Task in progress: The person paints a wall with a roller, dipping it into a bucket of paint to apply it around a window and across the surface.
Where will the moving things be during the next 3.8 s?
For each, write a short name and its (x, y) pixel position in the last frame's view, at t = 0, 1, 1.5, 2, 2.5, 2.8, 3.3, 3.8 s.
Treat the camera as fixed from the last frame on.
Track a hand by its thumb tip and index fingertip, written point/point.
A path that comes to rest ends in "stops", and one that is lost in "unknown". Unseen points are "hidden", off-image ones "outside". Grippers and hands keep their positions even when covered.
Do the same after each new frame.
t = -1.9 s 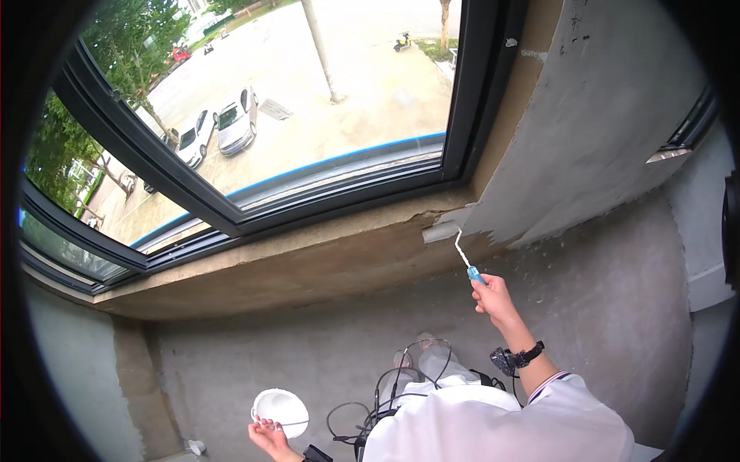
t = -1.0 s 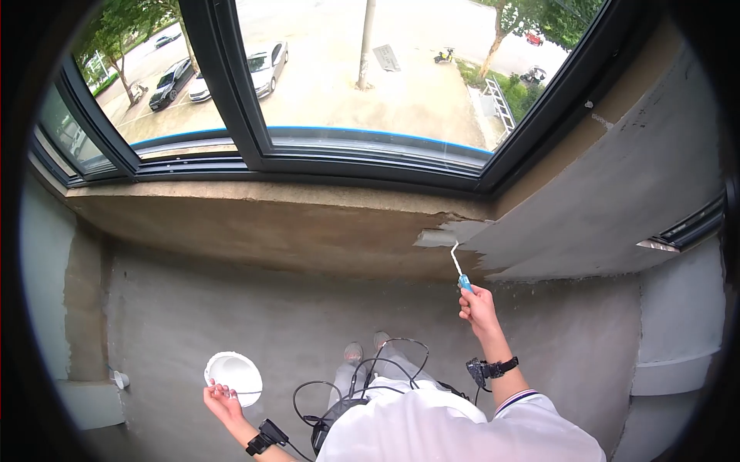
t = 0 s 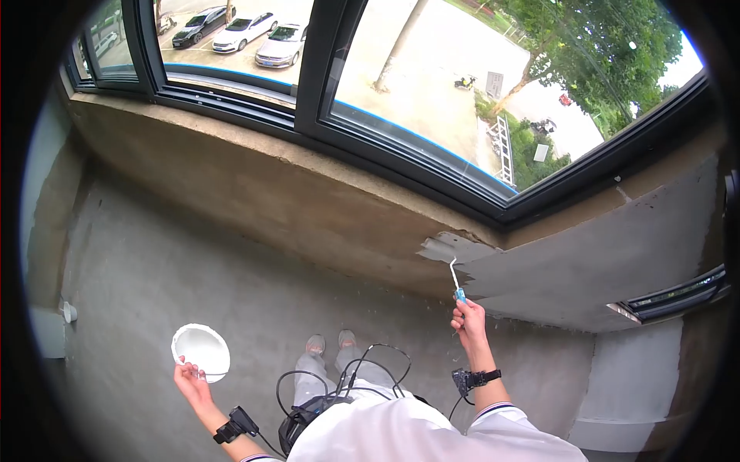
small paint roller with blue handle: (453, 273) (407, 274) (474, 276) (423, 273) (470, 277) (462, 276) (442, 278) (487, 282)
small white paint bucket: (201, 352) (209, 381) (217, 387) (217, 383) (201, 385) (234, 355) (250, 395) (270, 357)
left hand: (182, 364)/(182, 356) (190, 401)/(185, 391) (194, 399)/(186, 391) (182, 414)/(176, 404) (170, 395)/(164, 387) (203, 385)/(203, 380) (210, 419)/(220, 423) (232, 387)/(240, 390)
right hand: (458, 300)/(456, 299) (410, 287)/(409, 291) (485, 300)/(478, 298) (424, 287)/(425, 291) (472, 302)/(471, 303) (458, 298)/(460, 299) (438, 293)/(440, 295) (487, 307)/(487, 304)

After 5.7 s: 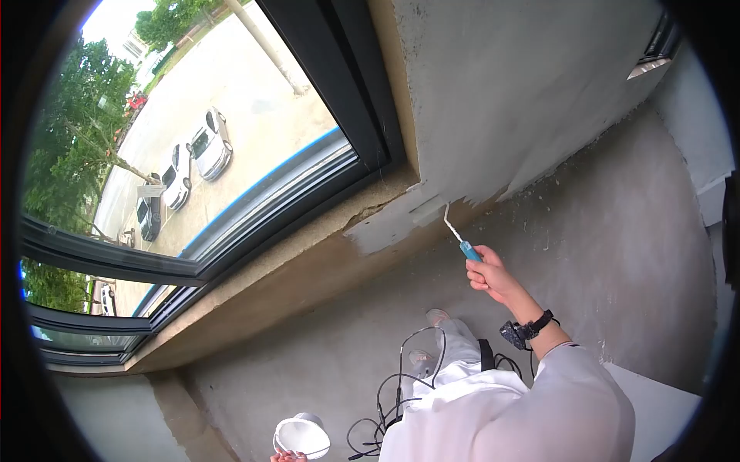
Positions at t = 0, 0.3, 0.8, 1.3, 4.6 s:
small paint roller with blue handle: (451, 228) (459, 227) (459, 225) (458, 224) (479, 212)
small white paint bucket: (302, 437) (293, 422) (295, 430) (297, 439) (365, 410)
left hand: (291, 458)/(277, 456) (291, 445)/(267, 441) unknown
right hand: (468, 261)/(470, 254) (484, 275)/(483, 261) unknown

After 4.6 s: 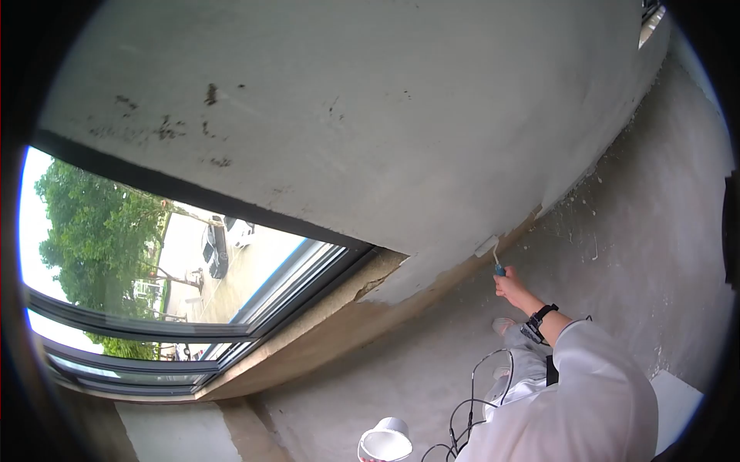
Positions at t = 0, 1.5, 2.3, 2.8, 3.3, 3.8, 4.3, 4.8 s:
small paint roller with blue handle: (495, 256) (499, 386) (545, 362) (577, 354) (560, 362) (520, 343) (464, 295) (474, 296)
small white paint bucket: (385, 441) (475, 397) (539, 378) (560, 357) (523, 361) (428, 394) (410, 397) (434, 363)
left hand: outside (496, 403)/(492, 386) (537, 385)/(527, 376) (553, 367)/(548, 355) (502, 380)/(502, 367) (424, 399)/(425, 389) (406, 405)/(405, 399) (431, 369)/(424, 366)
right hand: (493, 278)/(499, 270) (519, 397)/(518, 399) (566, 378)/(568, 374) (605, 370)/(602, 361) (593, 382)/(588, 376) (551, 371)/(543, 367) (484, 306)/(481, 307) (488, 303)/(486, 304)

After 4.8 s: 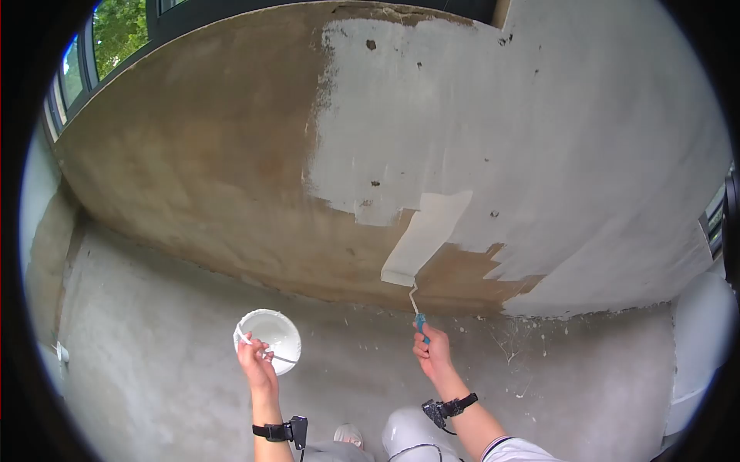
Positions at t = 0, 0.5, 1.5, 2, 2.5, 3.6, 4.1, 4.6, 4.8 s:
small paint roller with blue handle: (413, 299) (458, 295) (430, 302) (409, 247) (417, 299) (450, 322) (390, 302) (464, 308) (476, 311)
small white paint bucket: (267, 342) (293, 382) (275, 400) (258, 404) (252, 409) (258, 404) (259, 410) (259, 398) (260, 392)
left hand: (254, 344)/(249, 331) (265, 369)/(267, 357) (247, 398)/(246, 385) (238, 396)/(237, 382) (229, 411)/(225, 393) (235, 408)/(230, 394) (231, 412)/(227, 399) (233, 394)/(231, 382) (231, 391)/(230, 380)
right hand: (425, 325)/(417, 325) (457, 342)/(450, 334) (424, 342)/(423, 339) (413, 299)/(411, 287) (416, 341)/(420, 332) (448, 351)/(453, 345) (407, 334)/(411, 323) (482, 342)/(486, 331) (491, 345)/(495, 333)

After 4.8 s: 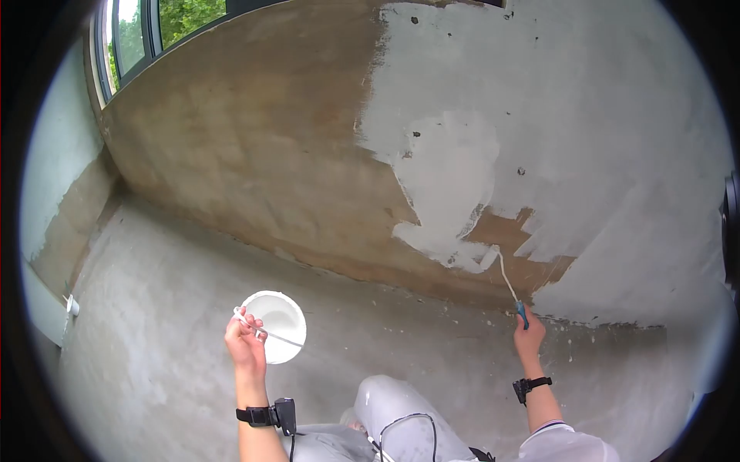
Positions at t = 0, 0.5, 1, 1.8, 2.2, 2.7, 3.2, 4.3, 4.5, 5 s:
small paint roller with blue handle: (506, 280) (405, 237) (512, 270) (450, 238) (467, 228) (547, 262) (464, 220) (485, 250) (454, 227) (571, 242)
small white paint bucket: (272, 327) (263, 342) (278, 331) (266, 353) (269, 352) (300, 326) (277, 348) (266, 347) (258, 353) (273, 349)
left hand: (240, 317)/(243, 307) (239, 336)/(237, 319) (247, 325)/(246, 316) (232, 346)/(230, 337) (239, 339)/(236, 329) (262, 319)/(267, 309) (245, 336)/(245, 326) (229, 334)/(231, 327) (223, 340)/(223, 331) (235, 343)/(233, 330)
right hand: (521, 317)/(525, 304) (431, 272)/(433, 260) (531, 307)/(537, 294) (472, 273)/(476, 259) (496, 261)/(497, 247) (565, 302)/(570, 288) (489, 264)/(493, 251) (505, 287)/(513, 288) (484, 265)/(493, 266) (594, 275)/(600, 267)

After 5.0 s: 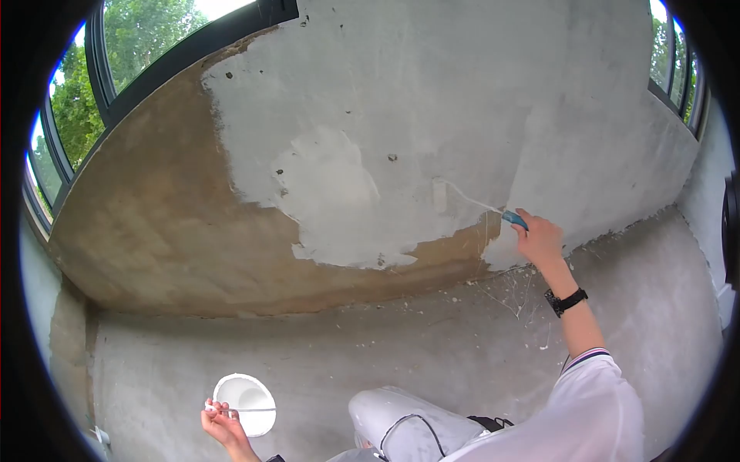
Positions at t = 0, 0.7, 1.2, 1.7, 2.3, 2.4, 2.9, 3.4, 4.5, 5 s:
small paint roller with blue handle: (476, 202) (326, 217) (493, 193) (419, 186) (457, 179) (490, 191) (483, 193) (322, 195) (560, 205) (436, 162)
small white paint bucket: (244, 405) (243, 404) (254, 380) (249, 386) (244, 401) (247, 393) (247, 388) (236, 418) (267, 381) (255, 392)
left hand: (212, 410)/(208, 401) (213, 400)/(212, 398) (225, 373)/(223, 368) (220, 383)/(220, 384) (215, 392)/(211, 386) (218, 386)/(216, 381) (218, 386)/(218, 385) (206, 415)/(204, 407) (228, 370)/(234, 372) (219, 395)/(221, 397)
right hand: (517, 224)/(521, 212) (374, 236)/(387, 229) (533, 223)/(540, 220) (458, 219)/(468, 213) (499, 209)/(507, 211) (524, 223)/(531, 225) (518, 221)/(527, 224) (372, 205)/(384, 203) (582, 228)/(590, 236) (473, 205)/(483, 214)

